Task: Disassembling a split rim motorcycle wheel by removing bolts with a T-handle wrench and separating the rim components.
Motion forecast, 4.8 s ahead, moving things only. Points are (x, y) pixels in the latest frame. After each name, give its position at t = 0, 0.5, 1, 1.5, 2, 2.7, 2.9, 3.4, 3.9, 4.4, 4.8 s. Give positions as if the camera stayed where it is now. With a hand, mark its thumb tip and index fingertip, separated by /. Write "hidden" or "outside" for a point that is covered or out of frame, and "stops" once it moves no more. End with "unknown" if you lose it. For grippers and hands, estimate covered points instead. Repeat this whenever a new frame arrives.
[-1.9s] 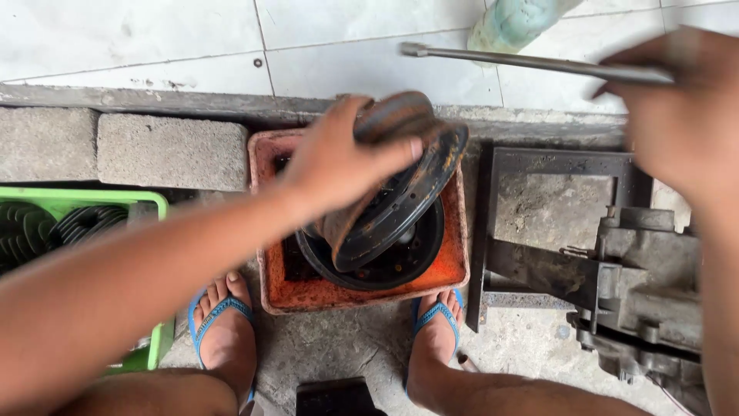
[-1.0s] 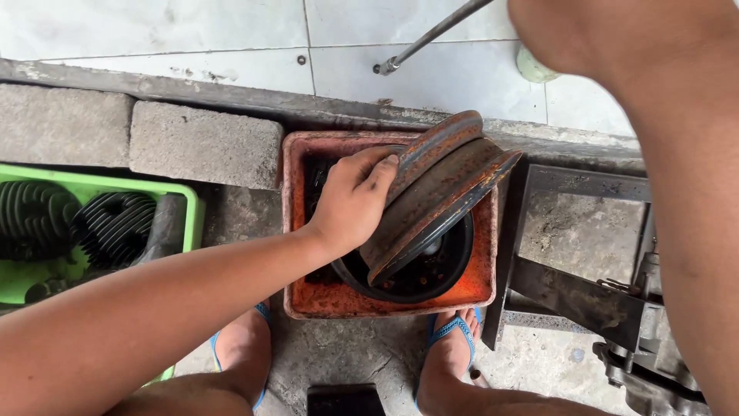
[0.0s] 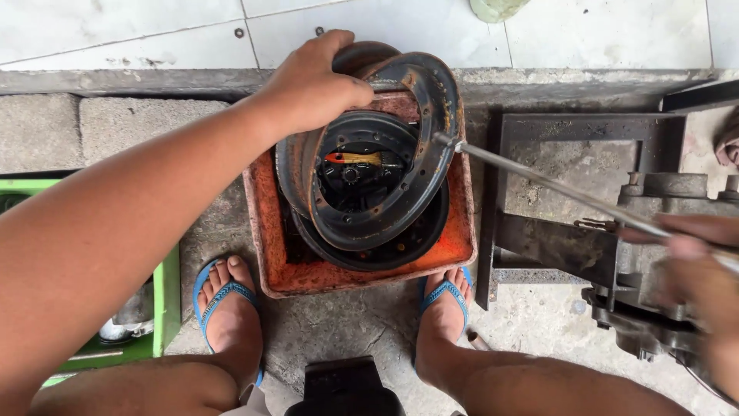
rusty split wheel rim: (369, 148) (368, 152) (369, 152) (371, 152) (380, 163) (369, 154) stops
T-handle socket wrench: (612, 211) (539, 215) (533, 251) (524, 253) (502, 269) (519, 260) (541, 247) (507, 251) (524, 264) (526, 260) (528, 253)
left hand: (369, 99)/(353, 37) (348, 119)/(324, 61) (335, 114)/(316, 64) (336, 120)/(324, 72) (344, 119)/(339, 64) (329, 118)/(335, 86) (331, 115)/(335, 79) (333, 116)/(337, 90) (329, 121)/(333, 91) stops
right hand: (675, 243)/(653, 226) (586, 235)/(580, 227) (590, 276)/(579, 265) (578, 289)/(576, 270) (571, 364)/(523, 282) (597, 278)/(547, 231) (567, 272)/(621, 206) (582, 292)/(551, 219) (613, 315)/(545, 275) (639, 319)/(585, 255) (596, 312)/(577, 268)

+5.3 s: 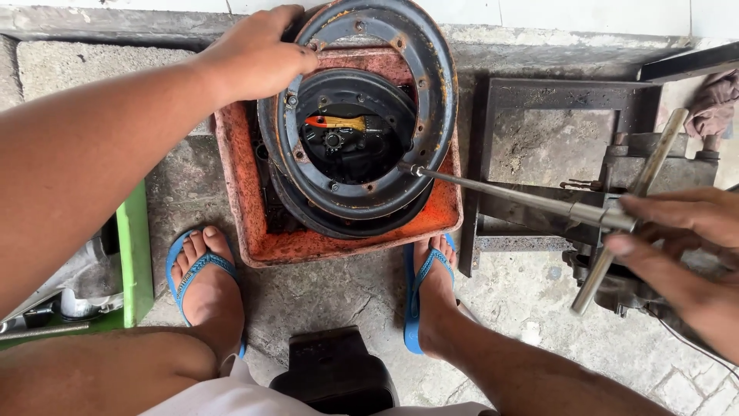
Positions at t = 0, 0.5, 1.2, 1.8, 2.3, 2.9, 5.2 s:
T-handle socket wrench: (531, 200) (530, 195) (530, 215) (537, 194) (537, 186) (534, 205) (572, 176)
left hand: (313, 65)/(318, 32) (316, 62)/(319, 33) (318, 64)/(317, 28) (316, 62)/(317, 29) (315, 59)/(316, 27) (316, 59)/(317, 29) (391, 169)/(412, 170)
right hand: (615, 247)/(618, 205) (621, 233)/(598, 201) (644, 262)/(605, 213) (618, 227)/(588, 205) (612, 244)/(643, 179) (595, 258)/(593, 188) (689, 153)/(676, 163)

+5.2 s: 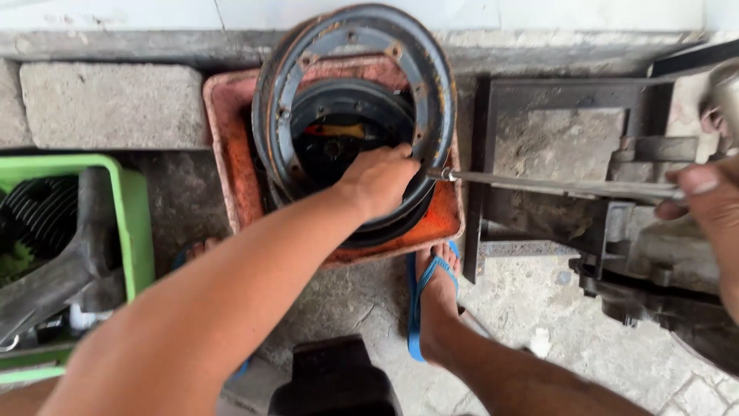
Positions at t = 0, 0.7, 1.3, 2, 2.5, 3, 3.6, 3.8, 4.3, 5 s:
rusty split wheel rim: (356, 118) (356, 118) (356, 118) (356, 118) (362, 129) (362, 137) (358, 115) (361, 108) (366, 117) (367, 116)
T-handle socket wrench: (572, 187) (603, 143) (589, 144) (607, 146) (502, 127) (445, 94) (454, 82) (461, 94) (457, 86) (473, 118)
left hand: (389, 181)/(411, 181) (360, 14)/(356, 36) (221, 25)/(228, 7) (223, 35)/(255, 13) (288, 108)/(249, 64) (297, 101)/(315, 64) (291, 43)/outside (285, 47)/outside (304, 45)/(286, 2) (295, 83)/(252, 52)
right hand: (692, 165)/(680, 174) outside/(718, 151) outside/(701, 159) (726, 123)/(705, 148) (533, 95)/(549, 129) (470, 56)/(478, 76) (493, 61)/(495, 77) (503, 68)/(504, 87) (499, 57)/(500, 79) (517, 91)/(517, 106)

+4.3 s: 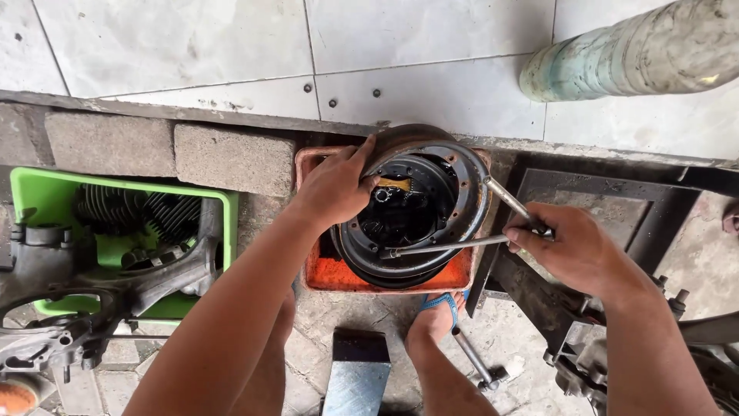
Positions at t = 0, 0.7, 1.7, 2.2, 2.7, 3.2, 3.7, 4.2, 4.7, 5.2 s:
rusty split wheel rim: (413, 202) (414, 197) (414, 196) (413, 199) (414, 199) (410, 213) (410, 217) (414, 202) (415, 199) (416, 196)
T-handle socket wrench: (479, 242) (487, 257) (485, 253) (490, 248) (499, 201) (493, 192) (501, 202) (486, 209) (463, 250) (457, 233)
left hand: (380, 180)/(372, 133) (367, 196)/(339, 157) (364, 197)/(337, 160) (370, 206)/(342, 171) (364, 206)/(354, 161) (365, 218)/(356, 178) (378, 222)/(362, 171) (375, 198)/(358, 155) (368, 194)/(343, 156) (369, 194)/(345, 156)
right hand: (512, 237)/(510, 245) (521, 252)/(520, 259) (527, 242)/(526, 249) (530, 241)/(527, 253) (540, 182)/(532, 193) (534, 175)/(528, 182) (556, 185)/(547, 186) (521, 206)/(522, 222) (502, 255)/(499, 273) (494, 233)/(491, 250)

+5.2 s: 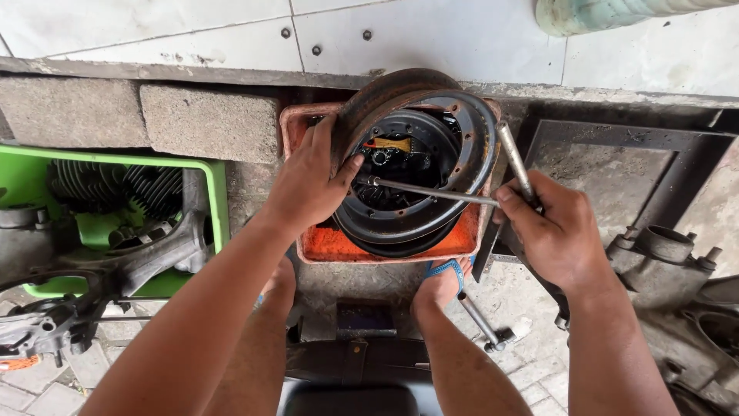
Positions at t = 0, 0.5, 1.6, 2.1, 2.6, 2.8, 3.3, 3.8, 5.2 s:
rusty split wheel rim: (416, 157) (412, 160) (415, 187) (415, 187) (415, 187) (415, 187) (405, 206) (406, 177) (406, 189)
T-handle socket wrench: (462, 196) (456, 155) (507, 244) (491, 189) (505, 235) (515, 300) (510, 323) (459, 315) (431, 323)
left hand: (361, 157)/(333, 115) (365, 162)/(336, 145) (361, 347)/(353, 327) unknown
right hand: (504, 195)/(500, 214) (496, 143)/(498, 157) (545, 238)/(543, 265) (537, 170)/(541, 202) (564, 221)/(552, 231) (585, 306)/(578, 271) (566, 355)/(548, 352) (521, 343)/(497, 340) (477, 365)/(456, 307)

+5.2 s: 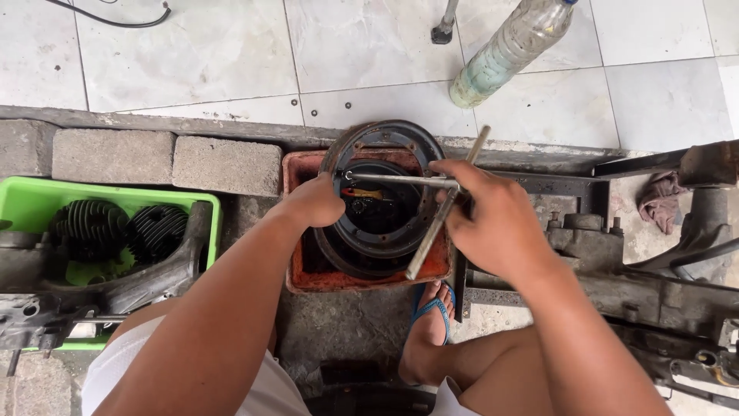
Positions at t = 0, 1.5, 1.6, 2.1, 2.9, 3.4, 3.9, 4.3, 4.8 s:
T-handle socket wrench: (416, 180) (411, 170) (412, 163) (405, 175) (412, 178) (413, 162) (407, 172) (447, 158) (509, 165)
left hand: (327, 204)/(328, 172) (327, 202)/(328, 156) (328, 202)/(329, 152) (374, 187)/(393, 180) (393, 180)/(378, 177) (392, 172)/(384, 162) (310, 171)/(322, 154) (334, 177)/(352, 157) (371, 184)/(375, 188)
right hand: (454, 206)/(430, 164) (471, 173)/(429, 139) (475, 169)/(441, 118) (446, 191)/(417, 110) (429, 153)/(470, 117) (428, 171)/(425, 132) (451, 167)/(437, 164) (483, 148)/(485, 159) (539, 157)/(543, 162)

